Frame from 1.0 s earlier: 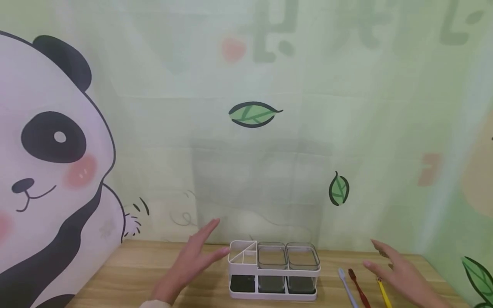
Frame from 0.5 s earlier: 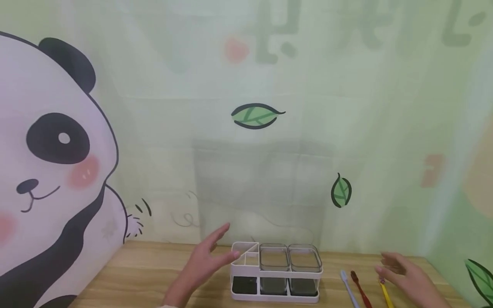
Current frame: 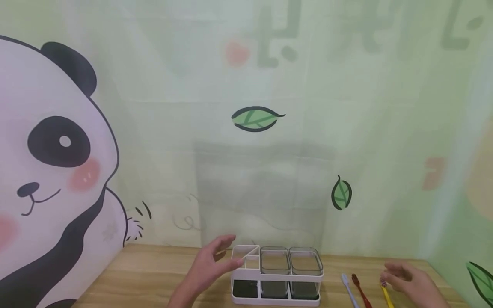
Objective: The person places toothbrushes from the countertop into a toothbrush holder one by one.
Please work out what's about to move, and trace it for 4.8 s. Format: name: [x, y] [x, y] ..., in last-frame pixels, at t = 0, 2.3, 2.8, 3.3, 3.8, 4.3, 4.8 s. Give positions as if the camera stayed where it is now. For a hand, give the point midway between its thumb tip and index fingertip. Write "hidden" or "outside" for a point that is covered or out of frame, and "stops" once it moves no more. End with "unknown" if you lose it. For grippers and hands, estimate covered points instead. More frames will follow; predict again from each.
yellow toothbrush: [389, 302] hidden hidden [389, 285] [391, 280] [385, 270] [372, 259]

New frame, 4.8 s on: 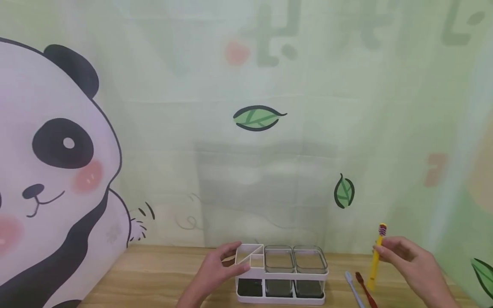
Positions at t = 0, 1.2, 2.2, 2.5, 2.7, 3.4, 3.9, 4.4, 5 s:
yellow toothbrush: [376, 257] [313, 230] [276, 227] [271, 226] [266, 229] [257, 241] [256, 250] [254, 255] [254, 258]
right hand: [362, 238] [306, 215] [272, 211] [266, 212] [262, 214] [252, 224] [250, 230] [248, 234] [249, 237]

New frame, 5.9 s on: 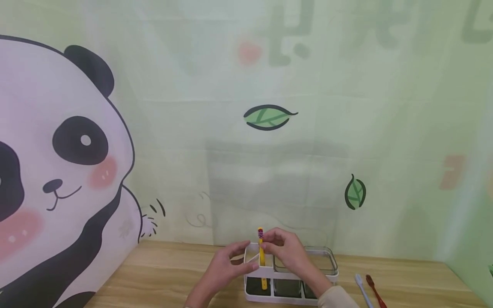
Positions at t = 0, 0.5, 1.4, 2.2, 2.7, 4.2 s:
right hand: [257, 235] [268, 230] [303, 230] [334, 227] [345, 238] [365, 271]

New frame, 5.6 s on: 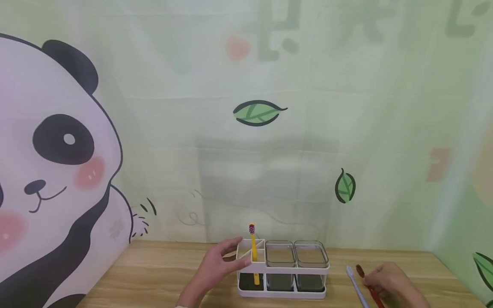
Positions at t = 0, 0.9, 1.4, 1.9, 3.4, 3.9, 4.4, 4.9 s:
dark red toothbrush: [372, 291] [379, 277] [377, 269] [370, 260] [306, 225] [285, 221] [271, 221] [264, 231]
right hand: [354, 273] [357, 251] [357, 238] [354, 229] [301, 203] [281, 199] [269, 199] [261, 210]

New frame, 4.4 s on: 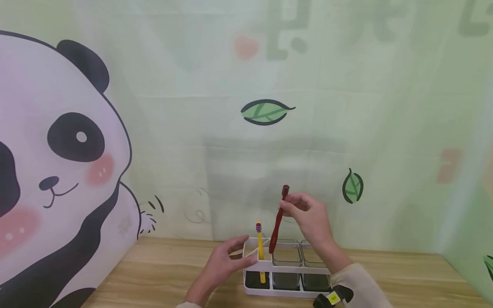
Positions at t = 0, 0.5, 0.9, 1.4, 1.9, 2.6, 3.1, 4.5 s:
dark red toothbrush: [278, 220] [271, 230] [268, 242] [268, 249] stops
right hand: [276, 198] [268, 209] [263, 218] [262, 225] [263, 227] [263, 228] [275, 223] [332, 229]

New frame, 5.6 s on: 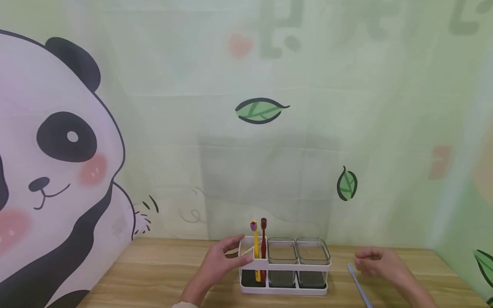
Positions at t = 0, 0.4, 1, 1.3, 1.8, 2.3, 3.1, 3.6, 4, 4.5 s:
light blue toothbrush: [360, 288] [360, 288] [360, 288] [360, 288] [360, 289] [364, 287] [362, 273] [357, 260] [352, 249] [320, 236]
right hand: [344, 249] [347, 260] [346, 269] [345, 270] [344, 271] [346, 264] [345, 241] [345, 232] [342, 226] [316, 214]

